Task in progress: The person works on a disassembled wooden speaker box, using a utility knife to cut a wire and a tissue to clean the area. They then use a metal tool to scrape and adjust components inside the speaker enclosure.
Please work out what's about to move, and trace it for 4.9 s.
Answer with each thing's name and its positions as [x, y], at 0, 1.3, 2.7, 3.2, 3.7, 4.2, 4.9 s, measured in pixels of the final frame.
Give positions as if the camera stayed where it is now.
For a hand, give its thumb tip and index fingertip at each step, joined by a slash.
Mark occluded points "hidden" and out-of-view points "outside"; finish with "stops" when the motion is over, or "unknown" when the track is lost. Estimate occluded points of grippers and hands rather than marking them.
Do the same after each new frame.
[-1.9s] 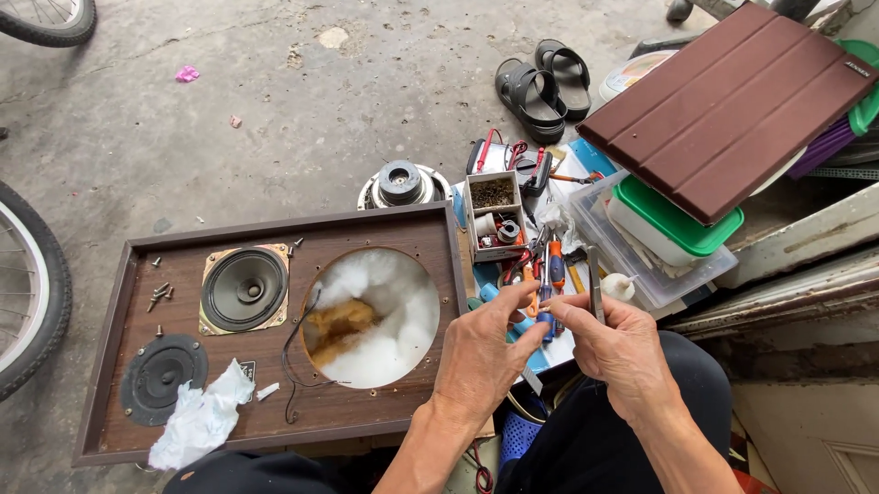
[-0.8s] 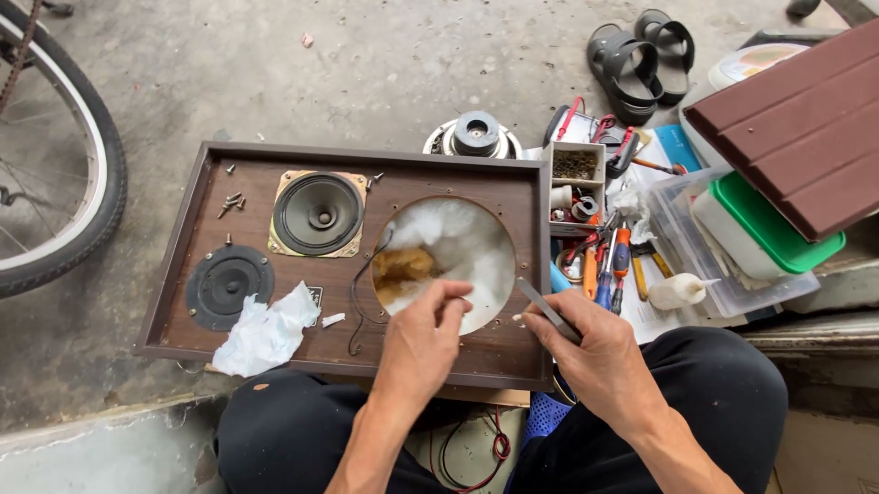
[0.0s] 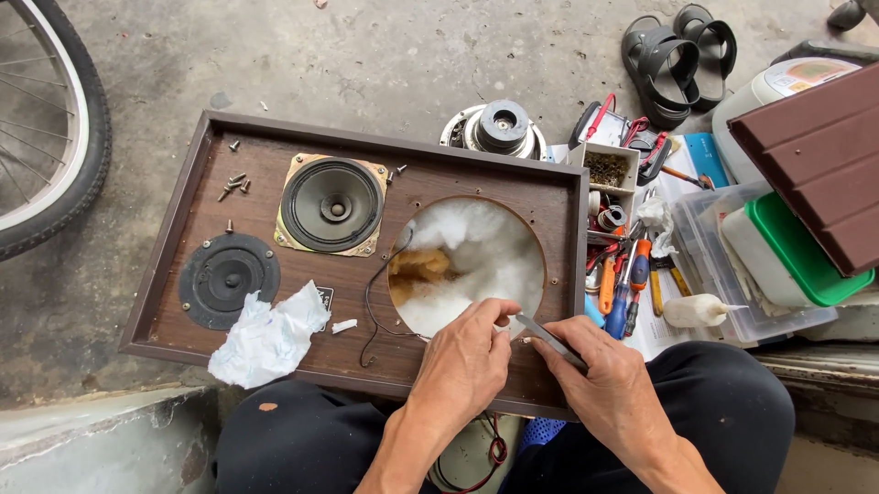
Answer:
metal tweezers: [555, 343] [665, 337] [610, 347] [606, 352] [589, 357] [595, 352] [592, 347]
small twisted piece of white tissue: [500, 327] [527, 345] stops
left hand: [498, 330]/[514, 308] [504, 343]/[513, 350] [499, 341]/[513, 333] [492, 337]/[520, 314] [491, 339]/[519, 315] [491, 325]/[516, 308] [492, 331]/[509, 308]
right hand: [539, 349]/[539, 338] [644, 319]/[607, 335] [550, 346]/[549, 343] [546, 349]/[546, 346] [530, 350]/[537, 349] stops

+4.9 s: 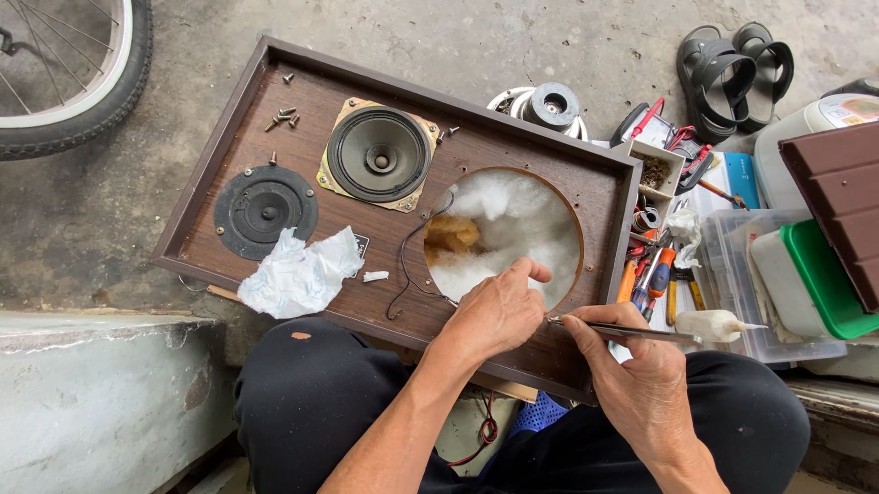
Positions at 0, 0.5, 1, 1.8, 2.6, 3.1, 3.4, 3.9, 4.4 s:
metal tweezers: [628, 331] [618, 338] [650, 335] [631, 334] [619, 329] [619, 328] [637, 335] stops
right hand: [570, 327]/[574, 325] [563, 327]/[567, 326] [590, 324]/[591, 321] [574, 327]/[575, 324] [567, 323]/[574, 322] [566, 321]/[569, 323] [574, 328]/[576, 322] [570, 328]/[570, 313] [571, 329]/[571, 312]

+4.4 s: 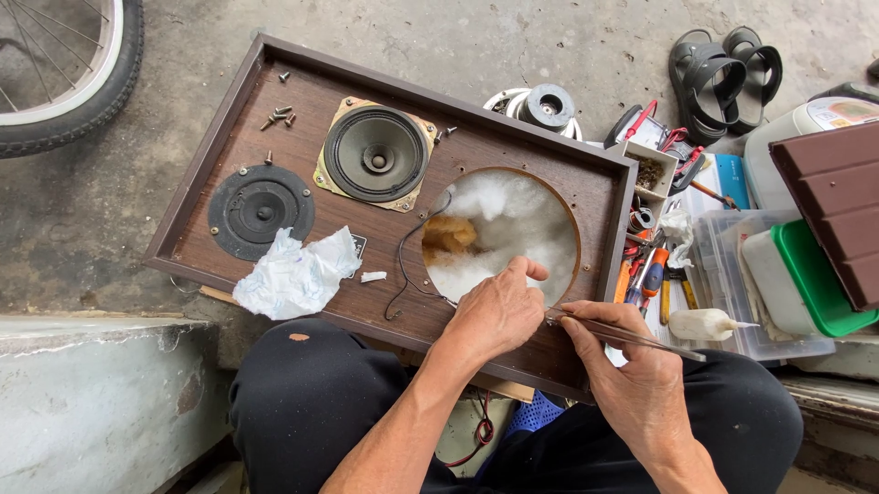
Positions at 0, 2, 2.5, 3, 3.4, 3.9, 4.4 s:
metal tweezers: [632, 336] hidden hidden hidden [640, 320] [652, 318] [641, 313]

